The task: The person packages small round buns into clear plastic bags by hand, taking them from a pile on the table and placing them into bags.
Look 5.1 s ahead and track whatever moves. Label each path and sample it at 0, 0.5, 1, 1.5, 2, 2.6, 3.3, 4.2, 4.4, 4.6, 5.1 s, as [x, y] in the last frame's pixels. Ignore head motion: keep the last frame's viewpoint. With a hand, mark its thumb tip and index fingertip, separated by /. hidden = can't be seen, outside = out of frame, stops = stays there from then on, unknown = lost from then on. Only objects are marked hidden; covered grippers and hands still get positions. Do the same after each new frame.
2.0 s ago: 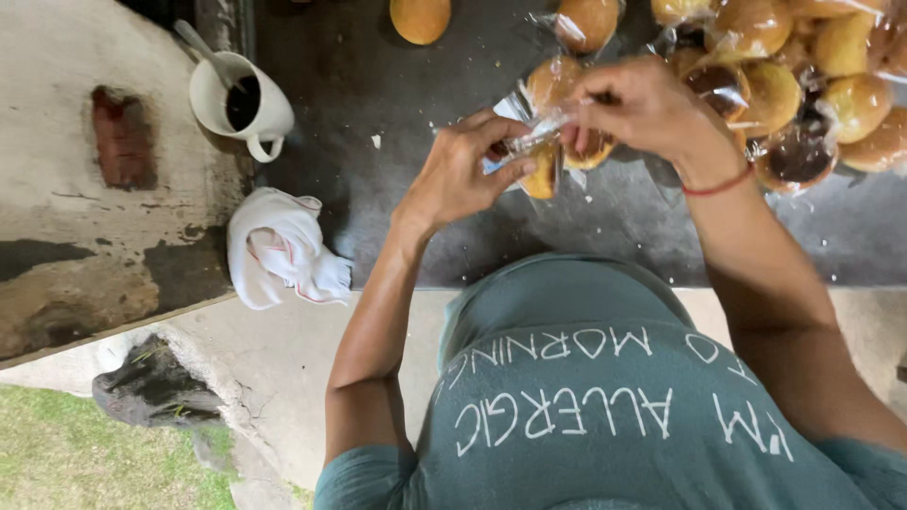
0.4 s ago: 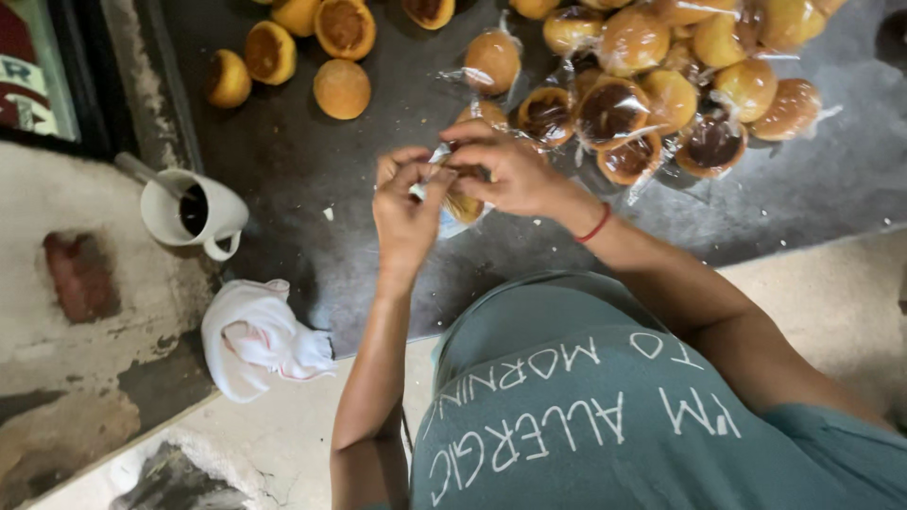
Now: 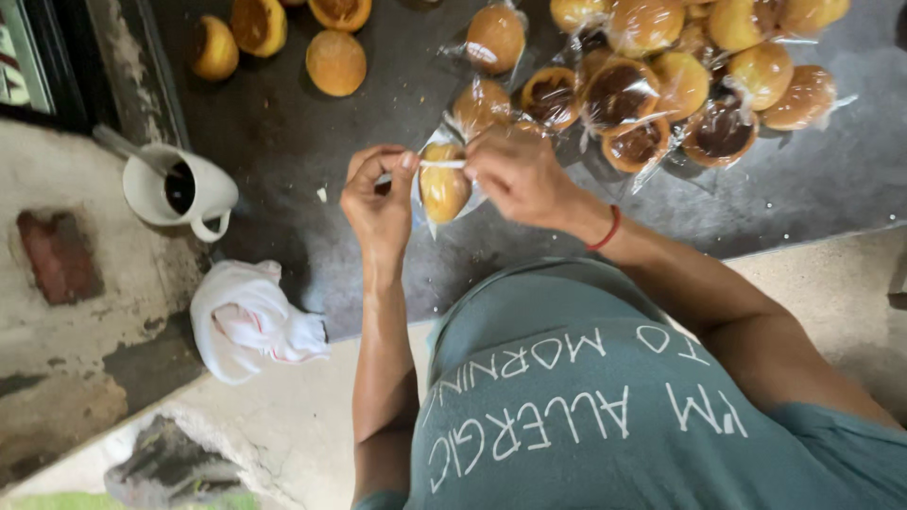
blue-printed pack of plastic bags: [442, 213] [442, 213] [435, 176] [415, 181] [420, 215] [432, 195] [455, 193] stops
clear plastic bag: hidden hidden hidden hidden hidden [390, 219] [477, 235] [482, 222] [480, 203] [484, 188] [476, 196]
left hand: [417, 157]/[417, 156] [386, 216]/[380, 206] [429, 203]/[430, 186] [427, 203]/[411, 183] [425, 215]/[422, 196] [419, 243]/[419, 226] [456, 192]/[448, 180] [467, 180]/[473, 179] [467, 153]/[467, 158] [466, 142]/[469, 147] [436, 151]/[437, 147]
right hand: [472, 174]/[475, 172] [516, 95]/[511, 82] [434, 202]/[437, 201] [443, 198]/[441, 190] [450, 235]/[419, 183] [437, 191]/[419, 133] [469, 168]/[473, 172] [494, 134]/[494, 143] [506, 109]/[506, 115] [498, 82]/[510, 86] [480, 106]/[476, 103]

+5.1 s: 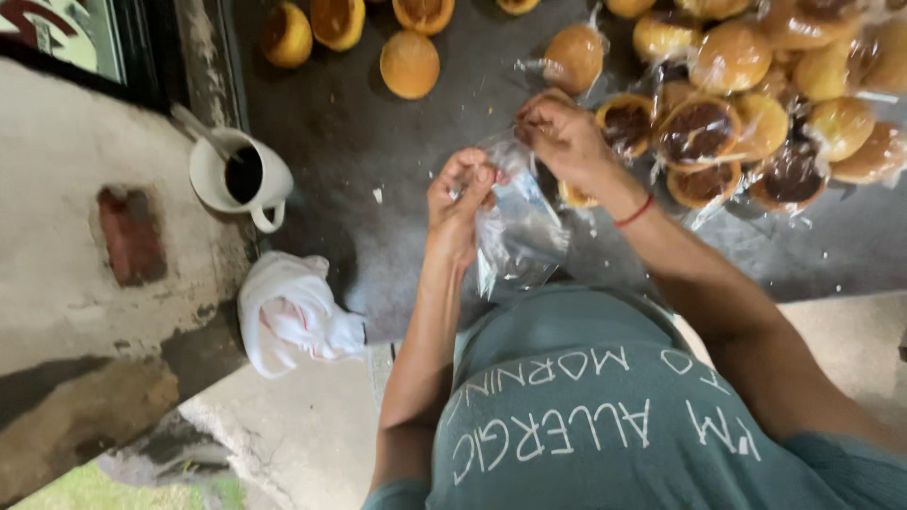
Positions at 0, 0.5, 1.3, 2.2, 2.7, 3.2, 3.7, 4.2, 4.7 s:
round golden bun: [631, 6] outside [519, 184] [531, 177] [519, 210] [535, 209] [469, 231] [516, 239] [511, 143]
clear plastic bag: [516, 215] [447, 197] [499, 163] [499, 215] [515, 209] [523, 211] [475, 222] [512, 221] [508, 149]
left hand: [487, 167]/[488, 163] [432, 200]/[447, 181] [494, 187]/[485, 128] [500, 203]/[491, 152] [511, 210]/[514, 144] [512, 212]/[527, 170] [457, 220]/[472, 182] [493, 207]/[497, 194] [479, 181]/[483, 172]
right hand: [530, 127]/[527, 124] outside [519, 195]/[507, 163] [536, 183]/[555, 124] [525, 206]/[515, 176] [512, 243]/[507, 203] [538, 225]/[536, 216] [541, 187]/[534, 200] [534, 204]/[530, 203]

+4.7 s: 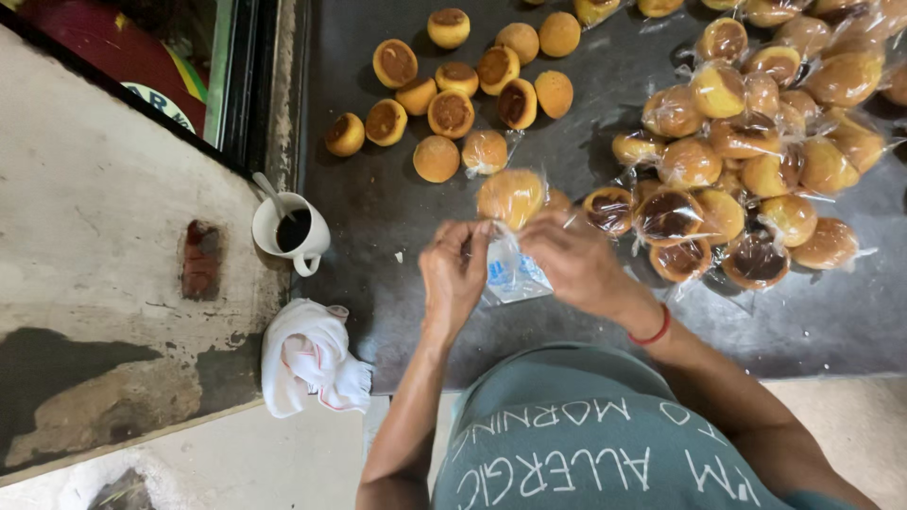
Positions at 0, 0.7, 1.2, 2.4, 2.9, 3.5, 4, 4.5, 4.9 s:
round golden bun: [510, 198] [534, 287] [502, 265] [625, 35] stops
clear plastic bag: [509, 208] [533, 277] [502, 265] [625, 35] stops
clear plastic bag: hidden hidden [493, 332] [537, 296] [516, 261] [571, 201] [566, 271] [561, 241] [518, 266]
left hand: [486, 236]/[489, 230] [514, 262]/[514, 249] [487, 258]/[489, 253] [511, 260]/[503, 233] [518, 256]/[500, 221] [482, 242]/[481, 223] [529, 211]/[521, 180] [534, 220]/[531, 213] [515, 237]/[519, 238]
right hand: [530, 251]/[527, 249] [536, 250]/[529, 248] [534, 262]/[526, 258] [534, 251]/[532, 247] [533, 254]/[536, 252] [621, 168]/[627, 178] [575, 205]/[580, 209] [580, 213]/[584, 216] [514, 247]/[522, 231]

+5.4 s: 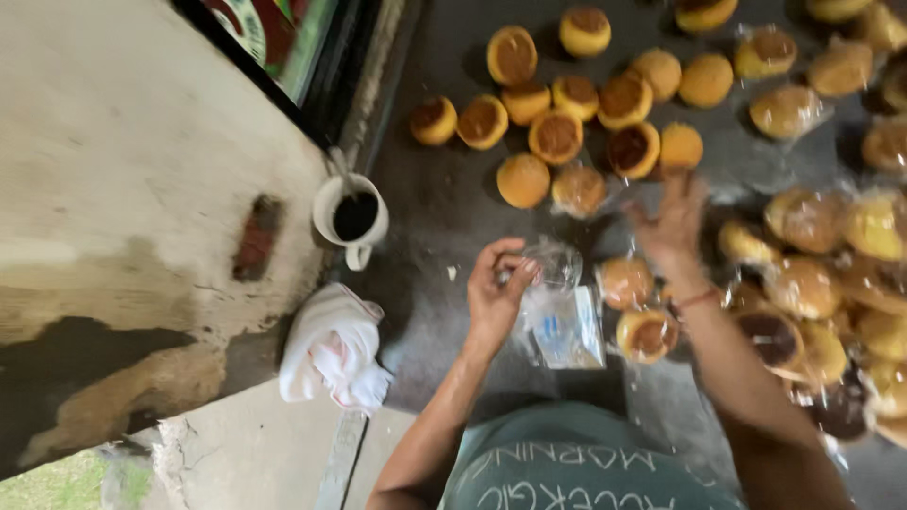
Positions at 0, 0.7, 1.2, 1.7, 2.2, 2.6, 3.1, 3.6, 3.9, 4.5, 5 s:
golden bun with browned base: [680, 147] [601, 255] [583, 289] [589, 407] [621, 295] [610, 368] [587, 352] [560, 336] hidden hidden hidden
clear plastic bag: [546, 272] [560, 288] [577, 287] [593, 365] [612, 287] [604, 348] [584, 336] [558, 323] hidden hidden hidden
clear plastic bag: hidden hidden hidden hidden hidden hidden [533, 392] [500, 368] [525, 303] [587, 311] [598, 331]
left hand: [532, 264]/[527, 253] [577, 284]/[572, 235] [579, 332]/[621, 288] [580, 316]/[584, 300] [577, 288]/[577, 280] [597, 326]/[597, 318] [583, 313]/[585, 313] [541, 288]/[536, 281] [539, 299]/[536, 253] [537, 285]/[570, 273] [598, 299]/[589, 296]
right hand: [629, 203]/[673, 161] [592, 278]/[617, 231] [599, 316]/[604, 259] [630, 343]/[619, 339] [625, 329]/[630, 327] [618, 312]/[609, 309] [585, 320]/[590, 309] [602, 313]/[601, 315] [757, 299]/[751, 305] [614, 315]/[611, 320] [612, 319]/[603, 307]

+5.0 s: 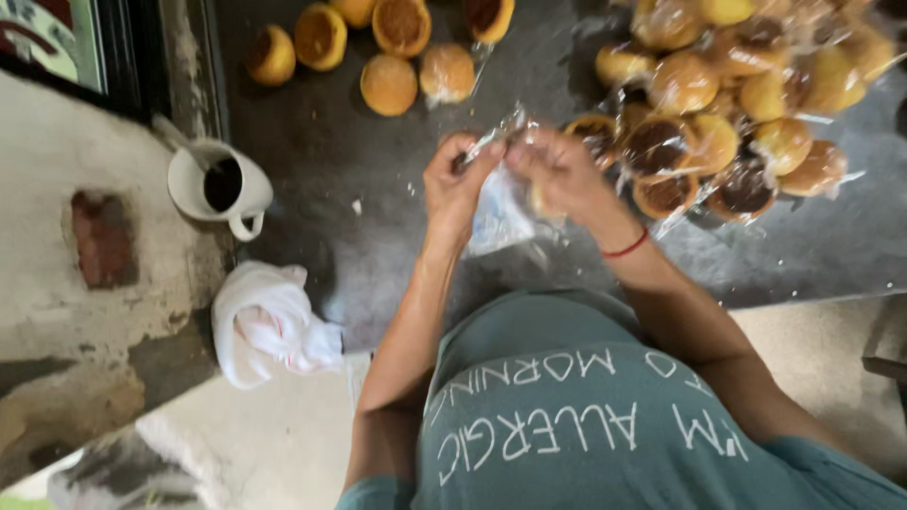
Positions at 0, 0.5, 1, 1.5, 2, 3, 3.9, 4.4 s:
yellow bun with dark base: [489, 16] [489, 16] [489, 16] [489, 16] outside [533, 58] [534, 31] [532, 65]
plastic-wrapped orange bun: [446, 74] [446, 74] [446, 74] [550, 57] outside stops
clear plastic bag: [510, 177] [506, 149] [443, 179] [448, 185] [463, 173] [491, 153] [469, 150] [483, 137]
left hand: [499, 146]/[490, 147] [479, 135]/[484, 141] [401, 169]/[400, 167] [417, 189]/[423, 167] [449, 167]/[441, 137] [459, 155]/[475, 132] [472, 138]/[468, 47] [469, 143]/[493, 70]
right hand: [513, 156]/[505, 151] [524, 124]/[528, 123] [456, 127]/[461, 110] [554, 100]/[545, 77] [490, 36]/[485, 5] [523, 113]/[531, 77] [491, 139]/[486, 60] [484, 145]/[486, 109]

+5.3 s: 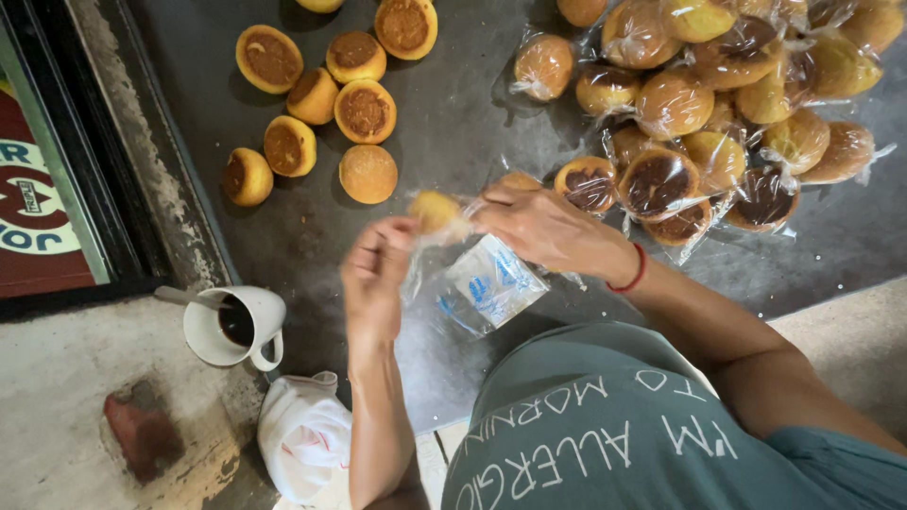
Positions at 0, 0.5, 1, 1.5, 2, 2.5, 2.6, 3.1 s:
yellow bun with dark base: [435, 215] [453, 188] [479, 244] [458, 205] [455, 234] hidden hidden hidden
clear plastic bag: [435, 229] [456, 188] [473, 244] [460, 218] [455, 234] hidden hidden hidden
clear plastic bag: hidden hidden hidden hidden hidden [470, 231] [483, 234] [484, 214]
left hand: [411, 239]/[406, 226] [435, 231]/[430, 232] [455, 229]/[464, 225] [459, 228]/[456, 220] [435, 229]/[434, 230] [470, 228]/[462, 192] [477, 217]/[469, 179] [469, 219]/[469, 221]
right hand: [489, 233]/[472, 211] [513, 226]/[509, 217] [477, 251]/[472, 233] [479, 224]/[472, 217] [478, 232]/[475, 229] [519, 175]/[510, 148] [490, 223]/[480, 200] [507, 188]/[524, 172]

